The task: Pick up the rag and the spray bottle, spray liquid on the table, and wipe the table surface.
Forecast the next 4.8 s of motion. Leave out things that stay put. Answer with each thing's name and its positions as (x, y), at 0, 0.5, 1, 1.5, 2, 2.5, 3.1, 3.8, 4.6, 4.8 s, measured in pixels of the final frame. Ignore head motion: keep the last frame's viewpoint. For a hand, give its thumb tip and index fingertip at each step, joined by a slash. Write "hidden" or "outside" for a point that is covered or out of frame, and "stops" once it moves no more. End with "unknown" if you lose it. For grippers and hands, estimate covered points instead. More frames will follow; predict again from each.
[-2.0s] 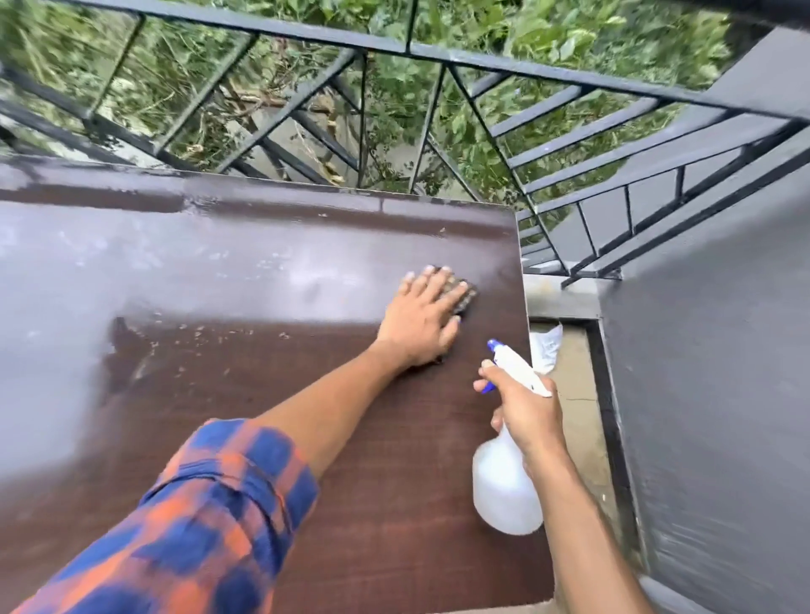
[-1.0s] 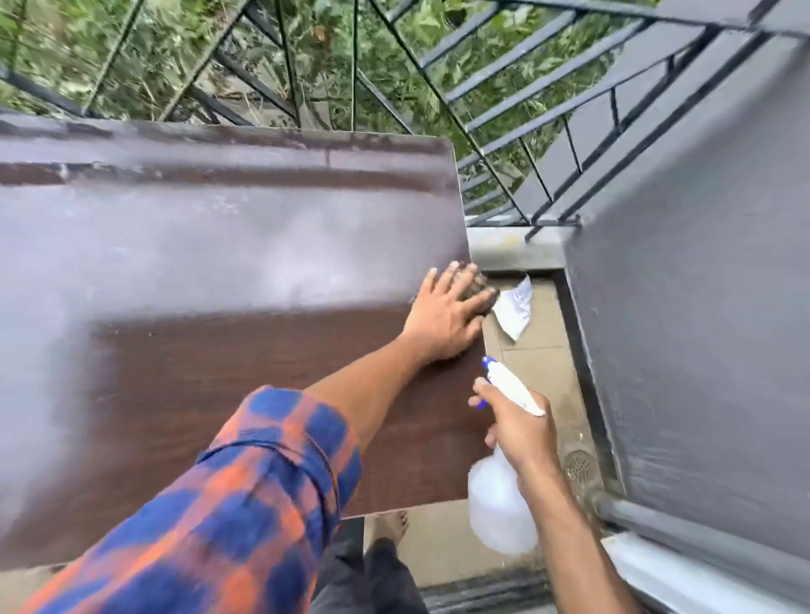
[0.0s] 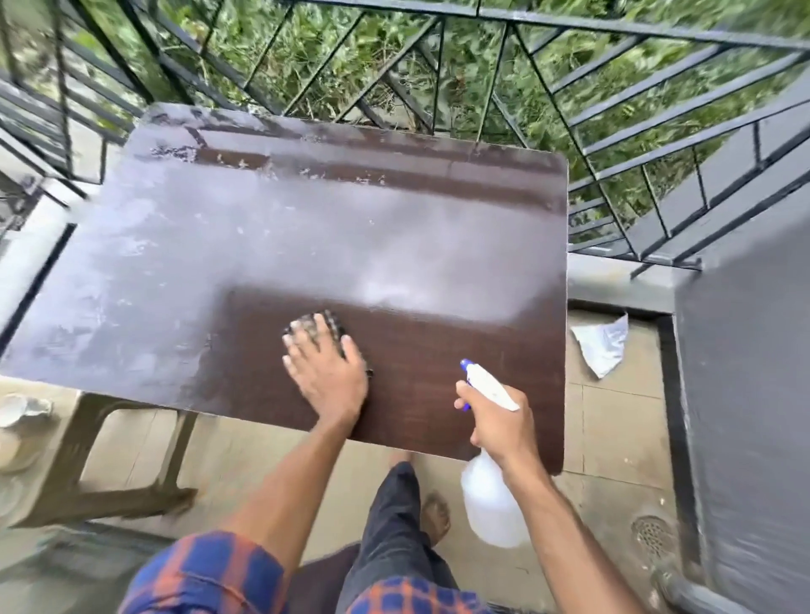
dark checkered rag: (324, 332) (543, 376) (406, 371) (241, 372) (285, 304) (352, 183) (362, 149) (306, 377) (303, 378) (415, 415)
white spray bottle with blue nozzle: (494, 471) (589, 505) (507, 486) (419, 469) (362, 358) (360, 245) (373, 230) (367, 364) (441, 510) (471, 551)
left hand: (347, 343)/(320, 325) (546, 416)/(548, 377) (407, 394)/(406, 360) (274, 373)/(230, 373) (307, 324)/(290, 293) (347, 200)/(358, 175) (358, 164)/(371, 142) (289, 401)/(316, 373) (323, 401)/(306, 369) (421, 452)/(420, 405)
right hand: (461, 385)/(458, 400) (574, 408)/(570, 416) (469, 398)/(467, 416) (372, 390)/(375, 404) (322, 292)/(325, 297) (334, 188)/(337, 197) (357, 173)/(360, 184) (350, 297)/(351, 308) (425, 410)/(422, 419) (463, 443)/(462, 444)

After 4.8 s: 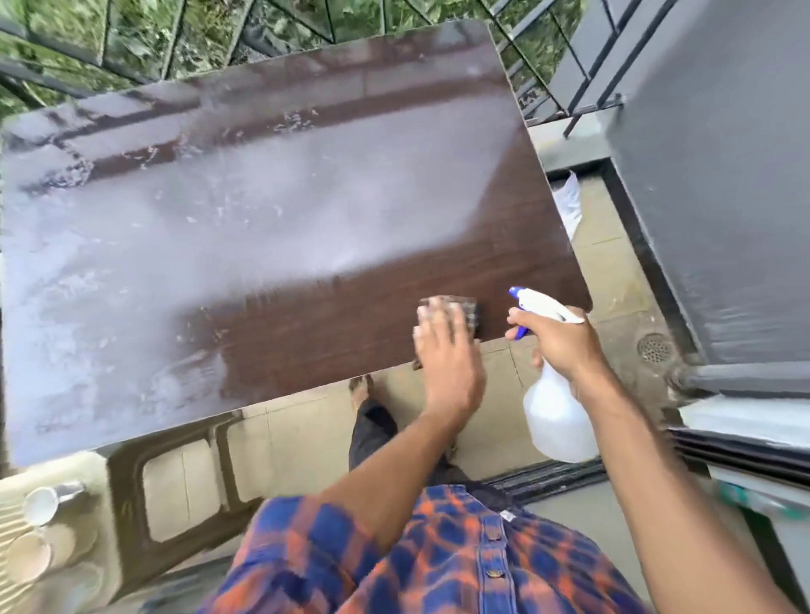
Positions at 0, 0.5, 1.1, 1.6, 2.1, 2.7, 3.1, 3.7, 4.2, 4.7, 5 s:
dark checkered rag: (451, 318) (393, 312) (587, 302) (544, 325) (572, 236) (517, 216) (527, 148) (507, 83) (477, 31) (318, 94) (509, 94)
white spray bottle with blue nozzle: (557, 392) (582, 396) (643, 440) (628, 398) (610, 354) (582, 294) (594, 227) (593, 162) (582, 141) (574, 162) (594, 168)
left hand: (470, 345)/(451, 307) (407, 338)/(385, 311) (575, 329)/(592, 300) (528, 347)/(558, 344) (564, 251)/(574, 230) (515, 244)/(519, 210) (517, 170)/(521, 144) (509, 104)/(500, 79) (480, 48)/(471, 25) (334, 105)/(307, 91) (518, 115)/(508, 92)
right hand: (511, 312)/(509, 316) (543, 313)/(541, 315) (635, 355)/(631, 353) (625, 321)/(621, 323) (599, 278)/(593, 284) (563, 225)/(559, 229) (553, 168)/(554, 178) (548, 109)/(543, 126) (535, 92)/(535, 98) (525, 106)/(528, 140) (550, 114)/(545, 132)

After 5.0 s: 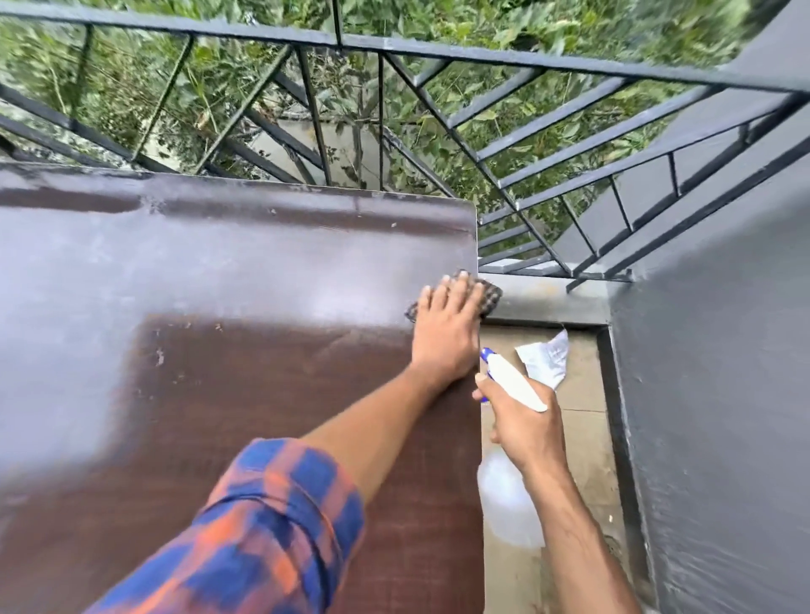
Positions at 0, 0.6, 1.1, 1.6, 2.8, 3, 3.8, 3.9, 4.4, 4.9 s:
dark checkered rag: (471, 297) (254, 326) (473, 411) (184, 442) (103, 526) (239, 530) (321, 555) (237, 550) outside (103, 464)
white spray bottle with blue nozzle: (511, 468) (475, 508) (535, 542) (441, 594) outside outside outside outside outside outside
left hand: (473, 325)/(473, 292) (278, 348)/(245, 325) (463, 439)/(474, 402) (220, 462)/(181, 445) (155, 546)/(110, 527) (279, 566)/(242, 525) outside/(317, 551) (233, 606)/(232, 544) outside (81, 516)/(113, 458)
right hand: (480, 378)/(477, 385) (435, 412)/(441, 432) (504, 447)/(508, 458) (386, 487)/(400, 506) outside outside outside outside (5, 592)/(41, 601) outside/(0, 586)

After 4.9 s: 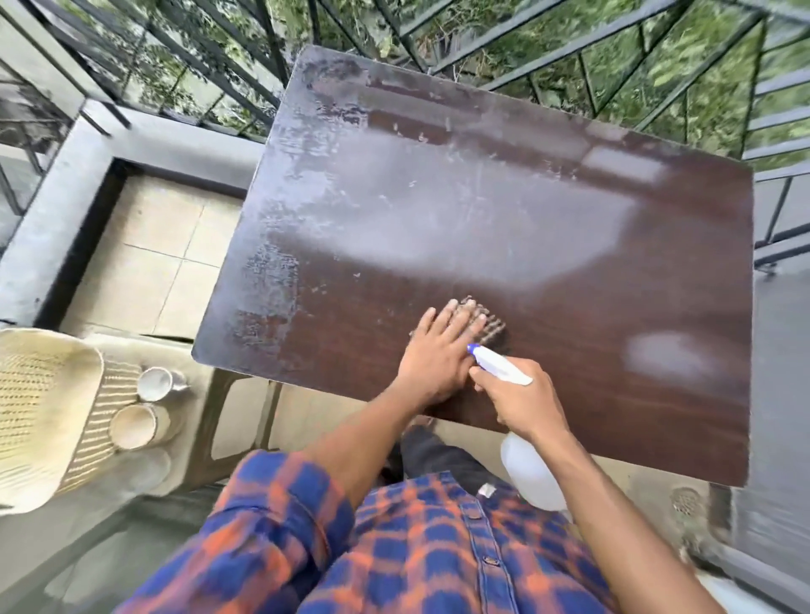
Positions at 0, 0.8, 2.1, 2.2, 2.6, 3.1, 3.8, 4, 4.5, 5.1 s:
dark checkered rag: (476, 323) (412, 303) (371, 156) (308, 153) (400, 202) (441, 111) (484, 151) (513, 130) (313, 54) (261, 221)
white spray bottle with blue nozzle: (529, 451) (488, 386) (521, 297) (495, 279) (479, 266) (488, 232) (482, 225) (492, 212) (446, 193) (432, 258)
left hand: (468, 356)/(474, 321) (432, 343)/(424, 308) (372, 183)/(361, 156) (314, 177)/(294, 154) (407, 231)/(400, 198) (437, 138)/(440, 113) (477, 183)/(487, 157) (503, 149)/(515, 134) (312, 73)/(301, 55) (263, 248)/(254, 222)
right hand: (472, 368)/(477, 382) (430, 319)/(432, 328) (488, 223)/(489, 252) (462, 204)/(464, 232) (448, 203)/(447, 211) (475, 170)/(471, 187) (469, 171)/(466, 184) (482, 158)/(479, 172) (426, 137)/(424, 154) (389, 195)/(395, 217)

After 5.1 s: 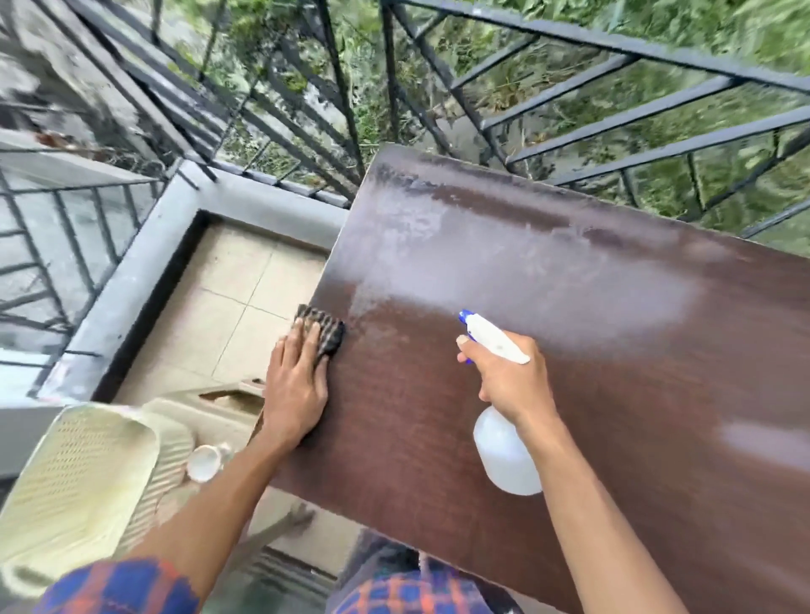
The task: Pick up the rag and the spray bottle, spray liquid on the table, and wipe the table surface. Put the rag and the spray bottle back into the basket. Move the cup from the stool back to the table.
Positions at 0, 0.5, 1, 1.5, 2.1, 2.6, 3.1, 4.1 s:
dark checkered rag: (320, 330) (265, 486) (66, 571) (81, 517) (81, 512) (94, 525) stops
white spray bottle with blue nozzle: (508, 423) (436, 595) (223, 595) (30, 484) (92, 468) stops
left hand: (319, 358)/(313, 328) (271, 525)/(261, 487) (63, 569)/(54, 559) (81, 517)/(69, 511) (103, 510)/(86, 508) (83, 574)/(85, 567) (162, 575)/(121, 593) (190, 559)/(136, 561)
right hand: (461, 338)/(465, 360) (349, 523)/(366, 515) (127, 560)/(168, 550) outside (100, 485)/(103, 463) (126, 500)/(115, 496) (176, 516)/(190, 482) (181, 498)/(190, 484)

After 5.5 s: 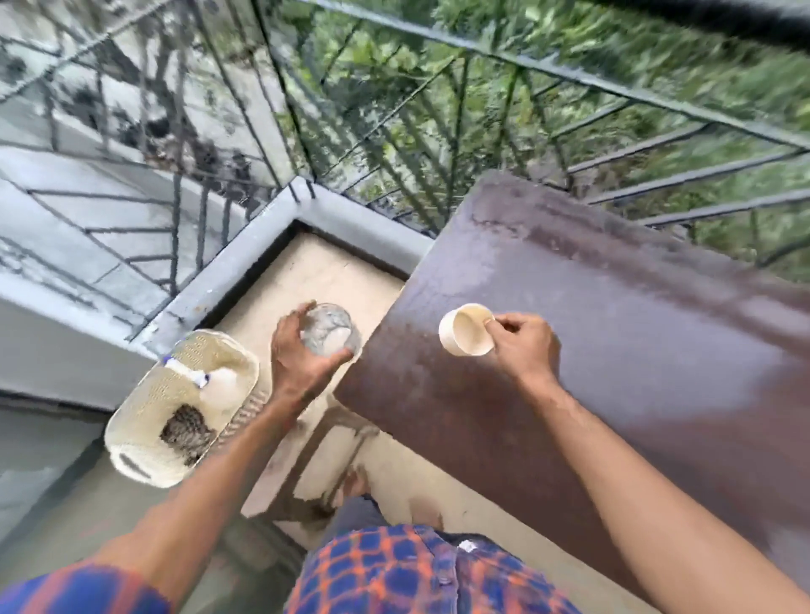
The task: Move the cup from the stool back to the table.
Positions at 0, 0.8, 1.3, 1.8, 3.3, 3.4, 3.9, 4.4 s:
clear drinking glass: (329, 332) (525, 211) (529, 201) (522, 205) stops
cream cup: (467, 330) (617, 261) (591, 240) stops
clear drinking glass: hidden hidden hidden hidden (258, 434) (252, 438) (319, 338) (631, 279)
small white mug: (288, 401) (288, 401) (288, 401) (288, 401) (289, 401) (288, 396) (407, 325) (722, 339)
left hand: (353, 350)/(318, 309) (539, 222)/(525, 187) (544, 211)/(527, 180) (480, 235)/(470, 228) (279, 430)/(239, 435) (275, 435)/(233, 438) (353, 348)/(298, 331) (654, 306)/(618, 263)
right hand: (486, 320)/(485, 320) (642, 269)/(638, 279) (612, 239)/(607, 248) (604, 277)/(602, 302) (291, 414)/(284, 387) (289, 409)/(283, 380) (396, 344)/(411, 308) (700, 338)/(725, 321)

